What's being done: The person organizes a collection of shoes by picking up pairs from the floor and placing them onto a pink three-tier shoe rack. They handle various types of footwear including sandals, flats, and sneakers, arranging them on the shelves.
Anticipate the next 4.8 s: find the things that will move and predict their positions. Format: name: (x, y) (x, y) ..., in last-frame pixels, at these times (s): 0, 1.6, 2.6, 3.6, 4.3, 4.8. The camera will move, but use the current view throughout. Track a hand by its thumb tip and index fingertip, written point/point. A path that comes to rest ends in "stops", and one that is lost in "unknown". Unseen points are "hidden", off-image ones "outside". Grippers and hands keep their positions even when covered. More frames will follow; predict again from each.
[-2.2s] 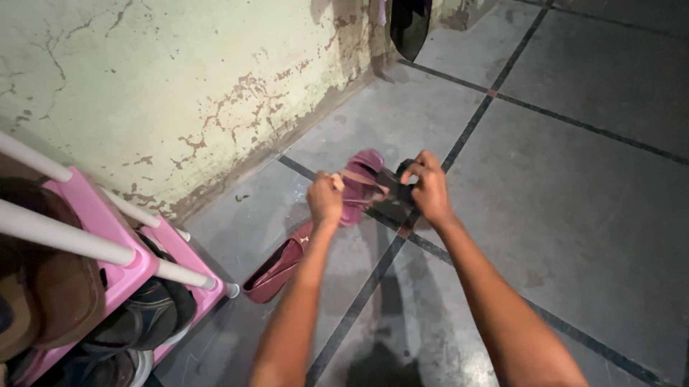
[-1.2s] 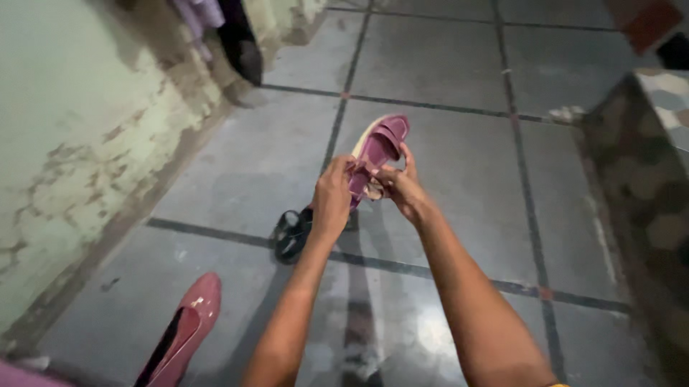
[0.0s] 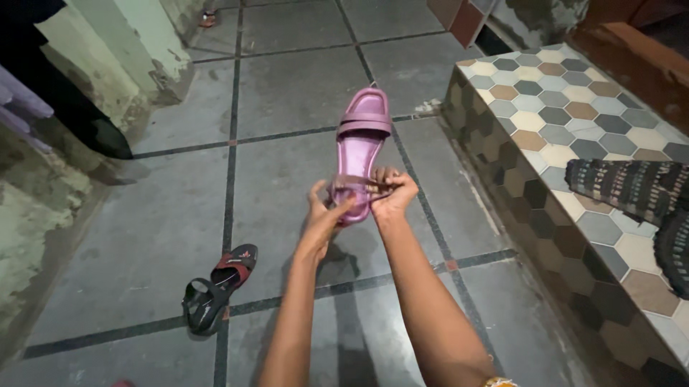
purple strappy sandal: (362, 154) (373, 167) (375, 245) (395, 221) stops
black and red sandal: (221, 288) (221, 288) (360, 216) (364, 201) (340, 214) (333, 231)
left hand: (354, 201)/(326, 182) (233, 268)/(222, 250) (345, 194)/(348, 186) (353, 222)/(333, 204) (341, 221)/(336, 202) (325, 233)/(326, 218)
right hand: (396, 178)/(395, 185) (350, 181)/(362, 172) (384, 205)/(382, 210) (375, 205)/(365, 205) (336, 209)/(339, 193) (332, 215)/(332, 207)

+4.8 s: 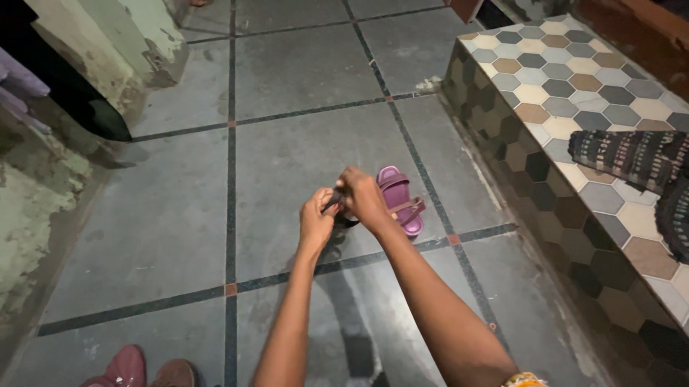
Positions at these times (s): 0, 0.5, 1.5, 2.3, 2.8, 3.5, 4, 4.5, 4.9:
black and red sandal: (341, 206) (336, 214) (155, 323) (125, 362) (143, 350) (157, 359) (154, 384) (156, 368) (148, 359)
left hand: (337, 205)/(338, 191) (337, 212)/(323, 188) (93, 333)/(75, 330) outside (91, 363)/(92, 360) (100, 370)/(112, 363) outside/(86, 386) outside/(84, 365) outside/(54, 365)
right hand: (345, 187)/(345, 179) (334, 179)/(336, 189) (84, 299)/(103, 306) (10, 331)/(40, 337) (11, 333)/(34, 339) (35, 303)/(48, 306) (43, 313)/(49, 317) (34, 336)/(29, 337) outside

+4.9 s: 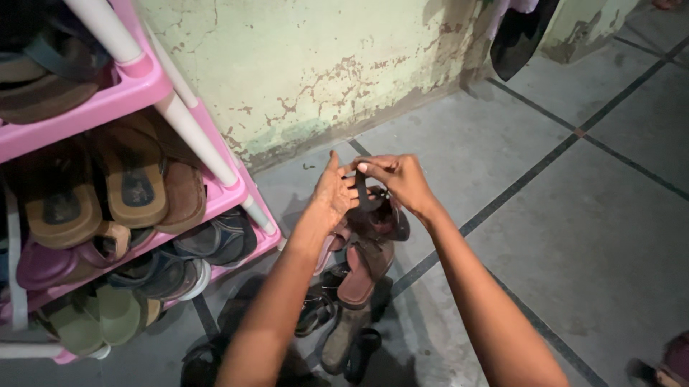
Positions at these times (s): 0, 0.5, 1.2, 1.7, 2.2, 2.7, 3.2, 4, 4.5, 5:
black and red sandal: (377, 215) (370, 200) (358, 169) (378, 175) (375, 193) (330, 229) (331, 257) (328, 274) (328, 274) hidden
large dark grey strap sandal: (221, 331) (221, 331) (221, 331) (221, 331) (221, 331) (221, 331) (226, 337) (214, 353) (217, 358) (261, 326)
large dark grey strap sandal: hidden hidden hidden hidden outside outside outside outside (315, 326) (342, 236)
left hand: (332, 153)/(360, 165) (316, 148)/(350, 155) (332, 158)/(325, 144) (343, 159)/(341, 146) (345, 159)/(343, 167) (299, 232)/(283, 221) (252, 326)/(233, 292) (219, 310)/(219, 304) (226, 314)/(220, 298) (282, 285)/(276, 263)
right hand: (364, 168)/(358, 165) (358, 191)/(350, 177) (375, 178)/(357, 165) (398, 171)/(403, 157) (410, 183)/(405, 193) (372, 205)/(367, 210) (364, 220)/(377, 211) (271, 376)/(264, 359) (289, 299)/(292, 294) (361, 219)/(355, 196)

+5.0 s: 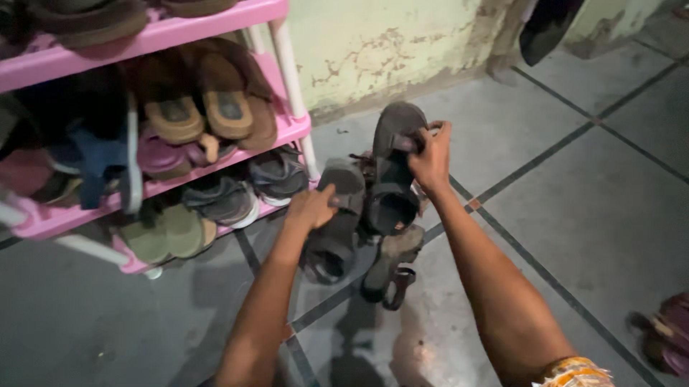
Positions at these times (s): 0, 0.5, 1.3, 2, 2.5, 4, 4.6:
large dark grey strap sandal: (335, 221) (356, 184) (350, 182) (350, 163) (341, 166) (345, 168) (343, 159)
large dark grey strap sandal: (395, 169) (404, 189) (403, 185) (409, 165) (408, 166) (386, 168) (388, 151)
left hand: (336, 209)/(330, 192) (342, 175)/(339, 161) (342, 245)/(347, 219) (353, 209)/(366, 176) (356, 219)/(357, 200) (351, 215)/(353, 206) (352, 200)/(352, 182)
right hand: (415, 154)/(412, 133) (408, 189)/(413, 160) (397, 218)/(414, 183) (405, 184)/(411, 155) (384, 204)/(387, 189) (405, 204)/(396, 192) (402, 182)/(398, 158)

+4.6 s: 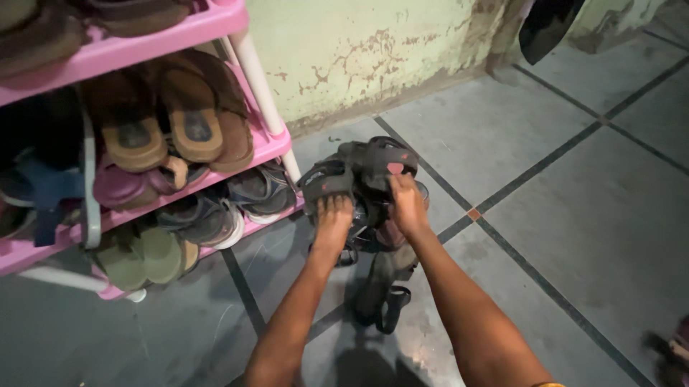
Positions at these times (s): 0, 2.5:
large dark grey strap sandal: (379, 167) outside
right hand: (395, 200)/(389, 176) (322, 54)/(318, 13)

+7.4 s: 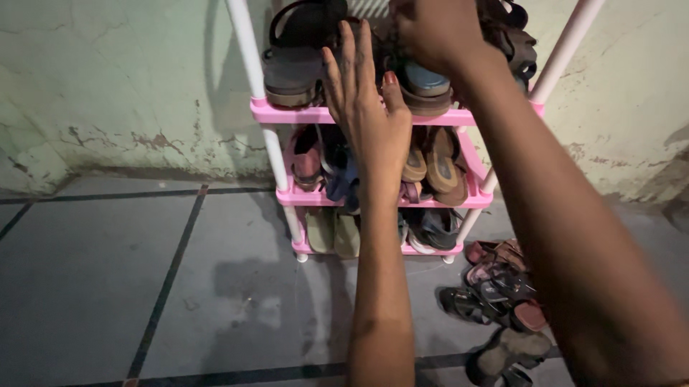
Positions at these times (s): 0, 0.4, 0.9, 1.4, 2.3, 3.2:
black and red sandal: (510, 290) (510, 290) (510, 290) (510, 290) (510, 290) (542, 297)
left hand: (392, 76)/(364, 22) (401, 93)/(383, 33) (427, 116)/(418, 51) (516, 143)/(530, 88) (537, 268)/(548, 230) (504, 308)/(505, 300)
right hand: (399, 20)/(406, 2) (414, 150)/(425, 97) (455, 169)/(453, 133) (501, 162)/(502, 134) (561, 281)/(562, 263) (548, 317)/(552, 293)

